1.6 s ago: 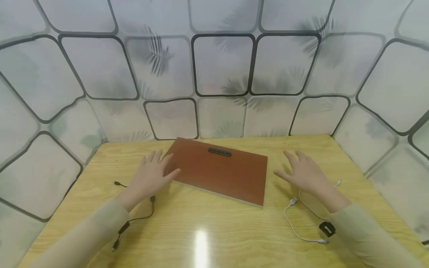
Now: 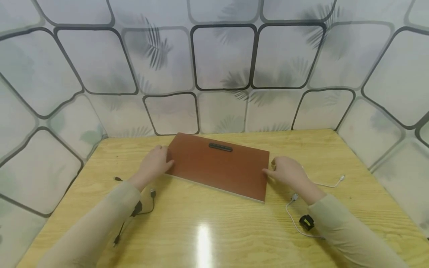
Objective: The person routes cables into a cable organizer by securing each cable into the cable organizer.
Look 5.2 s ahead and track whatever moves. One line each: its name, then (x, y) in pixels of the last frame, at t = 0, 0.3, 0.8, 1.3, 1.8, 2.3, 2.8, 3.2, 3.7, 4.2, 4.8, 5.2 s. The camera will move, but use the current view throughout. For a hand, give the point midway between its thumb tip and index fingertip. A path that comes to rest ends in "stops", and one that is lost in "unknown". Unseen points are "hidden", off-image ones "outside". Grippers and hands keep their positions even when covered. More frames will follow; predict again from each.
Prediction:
brown board with black cable organizer: (218, 165) (218, 164) (218, 165) (217, 166) (218, 166) (220, 165) (222, 165) (224, 163) (223, 163) (228, 166) stops
left hand: (170, 156) (169, 157) (169, 162) (169, 164) (167, 167) (167, 169) (168, 172) (171, 172) (172, 172) (175, 173) stops
right hand: (268, 173) (265, 176) (265, 176) (266, 171) (269, 167) (271, 165) (272, 162) (274, 160) (275, 162) (280, 164) stops

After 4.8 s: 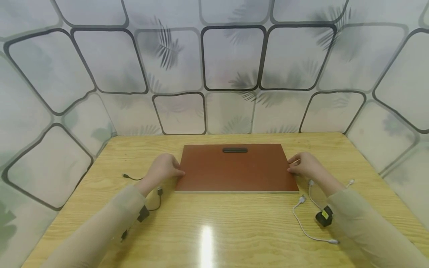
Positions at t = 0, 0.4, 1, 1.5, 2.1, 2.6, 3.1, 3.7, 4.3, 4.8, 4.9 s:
left hand: (182, 173) (182, 173) (180, 174) (176, 169) (173, 165) (166, 166) (155, 173) (150, 183) (146, 195) (142, 202) (141, 203)
right hand: (288, 167) (288, 167) (288, 168) (283, 159) (265, 155) (247, 156) (229, 161) (213, 169) (196, 177) (183, 185) (182, 187)

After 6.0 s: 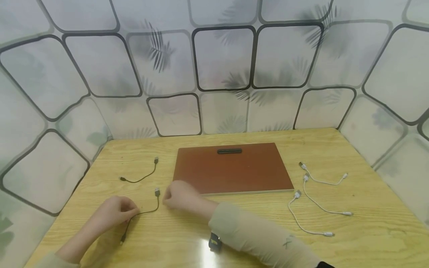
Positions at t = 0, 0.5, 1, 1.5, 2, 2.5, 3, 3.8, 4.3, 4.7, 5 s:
short black USB cable: (140, 213) (142, 213) (146, 212) (150, 212) (154, 207) (157, 204) (164, 200) (175, 194) (182, 190) (188, 187) (192, 183)
left hand: (139, 212) (140, 214) (145, 213) (148, 214) (153, 210) (157, 207) (164, 204) (175, 200) (181, 196) (187, 193) (189, 192)
right hand: (167, 205) (164, 207) (160, 204) (160, 196) (163, 192) (167, 188) (173, 183) (184, 176) (191, 173) (194, 170) (196, 168)

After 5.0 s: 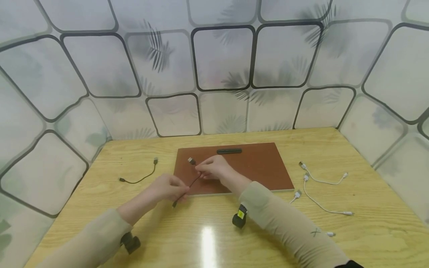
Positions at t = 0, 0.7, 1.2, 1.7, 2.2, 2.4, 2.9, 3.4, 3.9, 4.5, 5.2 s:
short black USB cable: (192, 184) (197, 177) (202, 173) (203, 169) (205, 166) (206, 165) (207, 162) stops
left hand: (189, 192) (195, 182) (199, 178) (201, 174) (201, 169) (203, 169) (203, 166) (205, 164) stops
right hand: (196, 169) (206, 163) (211, 159) (215, 157) (217, 154) (219, 154) (221, 153) stops

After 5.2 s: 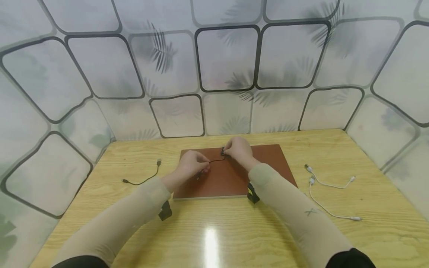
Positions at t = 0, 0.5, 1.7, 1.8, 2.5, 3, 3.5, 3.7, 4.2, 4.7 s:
short black USB cable: (212, 162) (212, 163) (212, 160) (212, 160) (206, 162) (204, 166) stops
left hand: (209, 164) (208, 165) (206, 165) (206, 165) (198, 163) (191, 160) (182, 162) (179, 162) (170, 160) (159, 160)
right hand: (225, 152) (224, 152) (225, 154) (225, 154) (224, 152) (214, 147) (207, 149) (204, 150) (195, 153) (186, 157)

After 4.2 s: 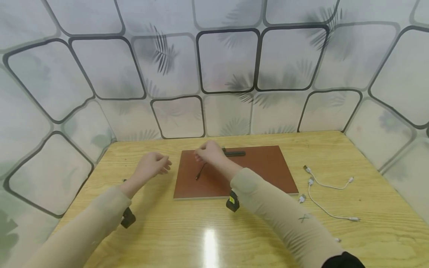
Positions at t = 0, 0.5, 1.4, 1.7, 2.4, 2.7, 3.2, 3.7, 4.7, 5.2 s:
short black USB cable: (125, 180) (125, 180) (125, 180) (125, 180) (145, 177) (147, 175) (148, 175) (152, 171) (160, 172) (165, 174)
left hand: (170, 161) (160, 161) (149, 170) (145, 174) (144, 178) (146, 179) (146, 181) (147, 179) (158, 179) (165, 181)
right hand: (195, 154) (187, 158) (173, 166) (169, 168) (163, 173) (161, 175) (162, 175) (161, 176) (165, 168) (170, 166)

